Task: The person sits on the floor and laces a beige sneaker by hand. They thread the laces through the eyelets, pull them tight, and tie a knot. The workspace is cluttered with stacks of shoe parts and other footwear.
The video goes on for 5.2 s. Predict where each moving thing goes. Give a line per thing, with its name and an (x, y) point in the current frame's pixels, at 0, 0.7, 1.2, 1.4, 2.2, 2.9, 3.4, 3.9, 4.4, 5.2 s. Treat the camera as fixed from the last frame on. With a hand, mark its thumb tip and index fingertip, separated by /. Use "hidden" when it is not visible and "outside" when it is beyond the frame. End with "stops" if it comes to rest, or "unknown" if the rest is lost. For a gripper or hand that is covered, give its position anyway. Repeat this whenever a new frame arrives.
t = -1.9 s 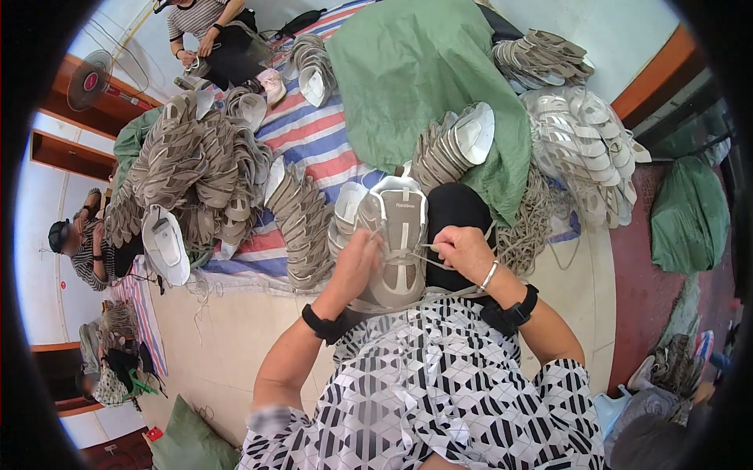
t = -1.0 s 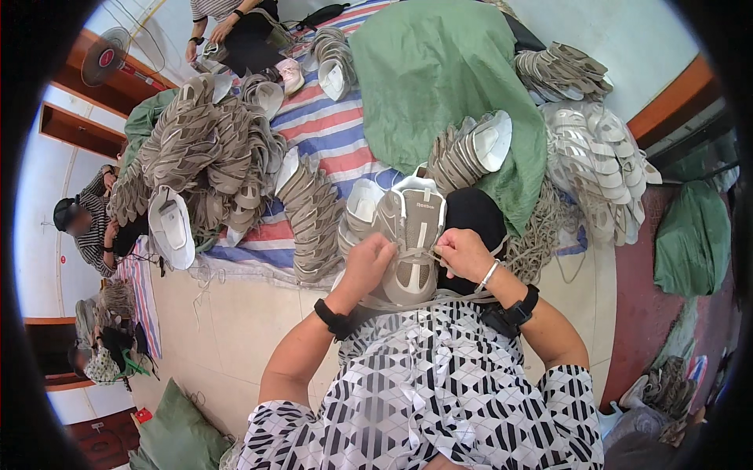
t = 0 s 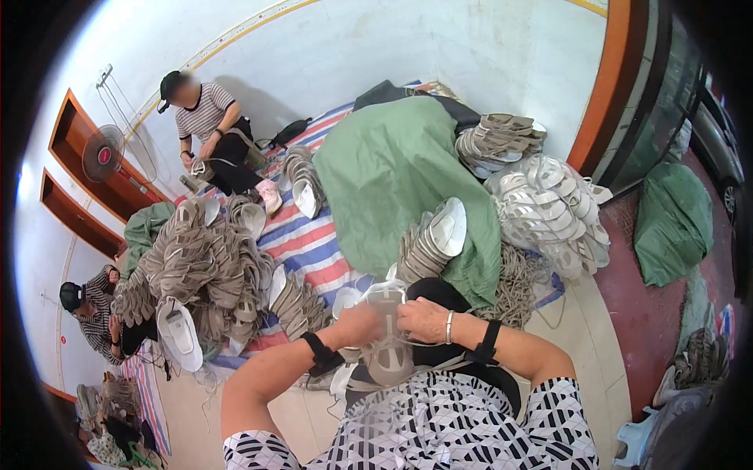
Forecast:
left hand: (383, 325)/(374, 324) (406, 335)/(395, 331) (371, 308)/(372, 309) (374, 302)/(375, 304) (257, 313)/(258, 315) (389, 342)/(386, 335) (360, 331)/(365, 328) (378, 333)/(378, 319) (373, 337)/(369, 332) (379, 354)/(380, 344)
right hand: (411, 335)/(408, 330) (416, 333)/(419, 334) (400, 336)/(393, 329) (387, 332)/(383, 320) (534, 244)/(529, 246) (432, 380)/(430, 380) (414, 321)/(420, 325) (490, 287)/(488, 289) (415, 351)/(418, 361) (428, 366)/(431, 368)

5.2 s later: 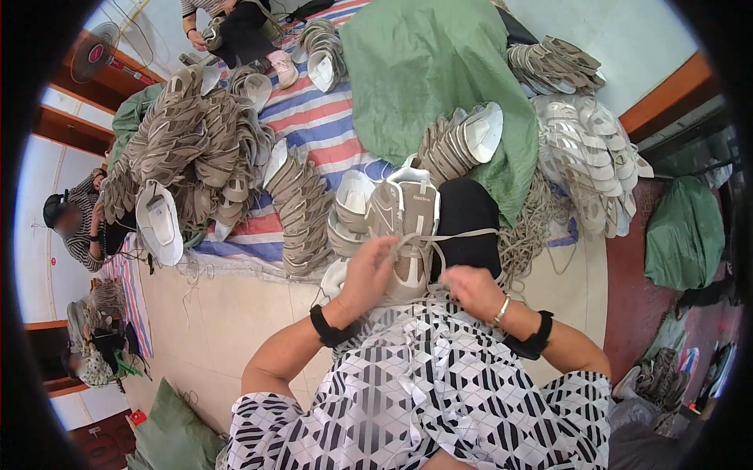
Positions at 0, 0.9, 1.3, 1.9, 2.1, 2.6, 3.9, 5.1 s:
left hand: (390, 258)/(395, 245) (389, 216)/(392, 220) (319, 183)/(321, 186) (278, 226)/(280, 220) (333, 227)/(336, 220) (384, 224)/(390, 221) (386, 230)/(379, 232) (398, 194)/(399, 206)
right hand: (445, 283)/(447, 285) (441, 272)/(449, 278) (455, 252)/(450, 246) (500, 254)/(504, 266) (532, 255)/(533, 264) (445, 238)/(446, 234) (437, 242)/(438, 238) (424, 198)/(419, 198)

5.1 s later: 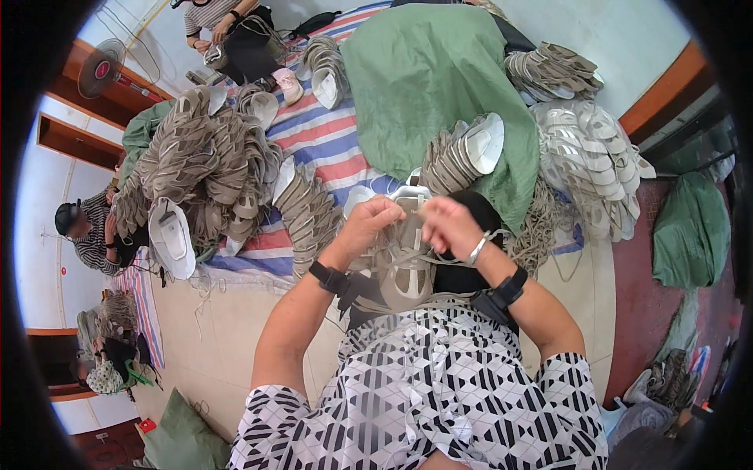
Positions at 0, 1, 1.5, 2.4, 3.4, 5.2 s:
left hand: (399, 210)/(401, 221) (271, 179)/(276, 181) (379, 262)/(386, 254) (373, 250)/(368, 243) (288, 189)/(288, 183) (295, 207)/(298, 210)
right hand: (424, 213)/(420, 213) (627, 181)/(627, 189) (466, 219)/(462, 228) (472, 229)/(467, 220) (442, 244)/(448, 243) (446, 259)/(441, 254)

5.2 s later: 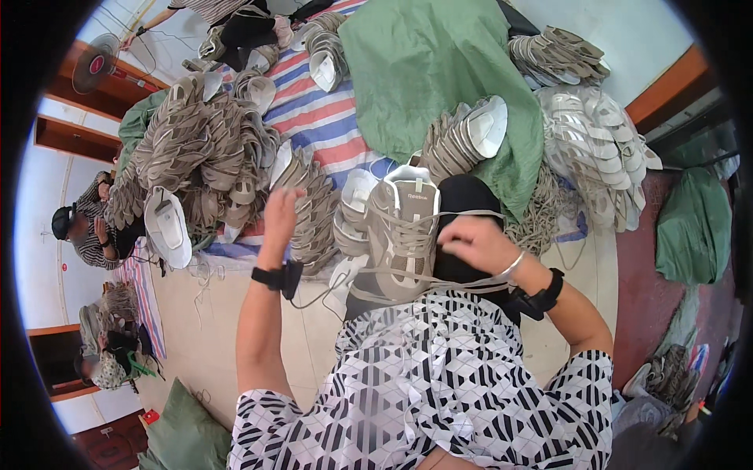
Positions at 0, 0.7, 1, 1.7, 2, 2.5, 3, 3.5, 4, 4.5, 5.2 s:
beige shoelace: (411, 239) (411, 236) (408, 235) (410, 238) (408, 239) (407, 239) (409, 239) (410, 240) (412, 242) (411, 239) (427, 239)
left hand: (293, 191)/(296, 194) (402, 231)/(402, 215) (380, 212)/(377, 223) (374, 231)/(380, 238) (377, 223)/(382, 236) (384, 227)/(386, 240) (386, 221)/(384, 228) (392, 227)/(388, 225) (396, 228)/(395, 215) (408, 212)/(407, 207) (405, 213)/(408, 209)
right hand: (448, 246)/(443, 240) (600, 296)/(598, 296) (567, 245)/(566, 243) (437, 228)/(442, 227) (434, 231)/(438, 234) (436, 232)/(438, 233) (436, 231)/(439, 232) (438, 231)/(440, 228) (441, 227)/(440, 221) (438, 222)/(435, 217) (470, 194)/(461, 193)

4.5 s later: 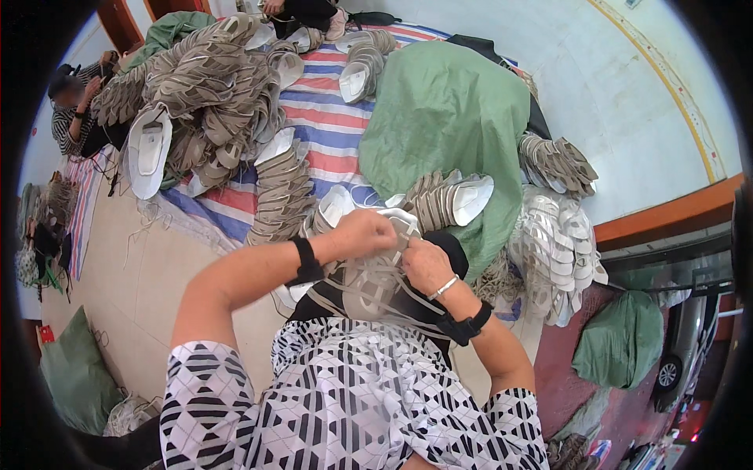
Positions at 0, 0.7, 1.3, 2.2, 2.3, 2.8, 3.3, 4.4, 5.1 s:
beige shoelace: (381, 270) (396, 276) (393, 274) (406, 283) (405, 285) (405, 285) (397, 277) (386, 274) (399, 276)
left hand: (391, 246)/(390, 241) (387, 246)/(390, 243) (389, 252)/(390, 249) (405, 266)/(405, 261) (405, 264)/(404, 258) (417, 273)/(420, 264) (403, 269)/(408, 264) (387, 255)/(384, 245) (410, 256)/(399, 247)
right hand: (409, 264)/(407, 259) (446, 251)/(438, 248) (448, 246)/(440, 245) (465, 250)/(463, 248) (463, 254)/(461, 252) (459, 254)/(456, 254) (409, 251)/(410, 254) (409, 257)/(410, 255) (418, 257)/(426, 260)

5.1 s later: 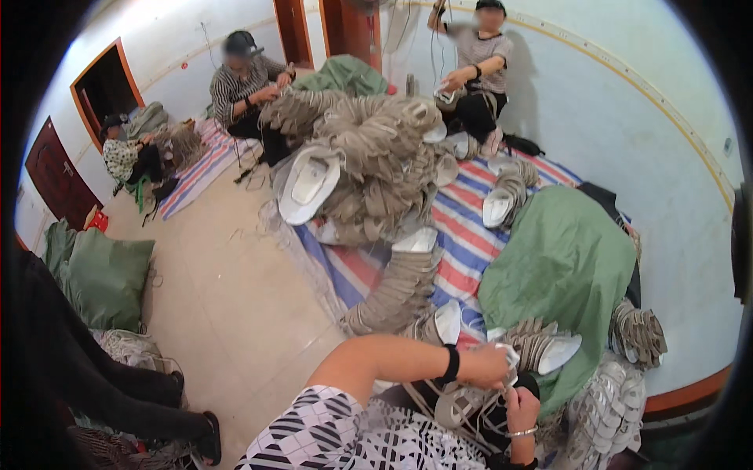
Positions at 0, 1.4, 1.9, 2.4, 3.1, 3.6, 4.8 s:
beige shoelace: (482, 399) (469, 383) (483, 386) (479, 386) (483, 384) (477, 384) (474, 381)
left hand: (499, 387)/(494, 376) (474, 380)/(485, 373) (474, 372)/(488, 362) (473, 366)/(467, 362) (455, 306)/(455, 307) (454, 318)/(453, 318) (441, 321)/(445, 323)
right hand: (506, 390)/(510, 394) (553, 426)/(549, 424) (515, 404)/(515, 405) (470, 414)/(478, 405) (514, 389)/(516, 387) (487, 398)/(491, 394) (528, 395)/(528, 391)

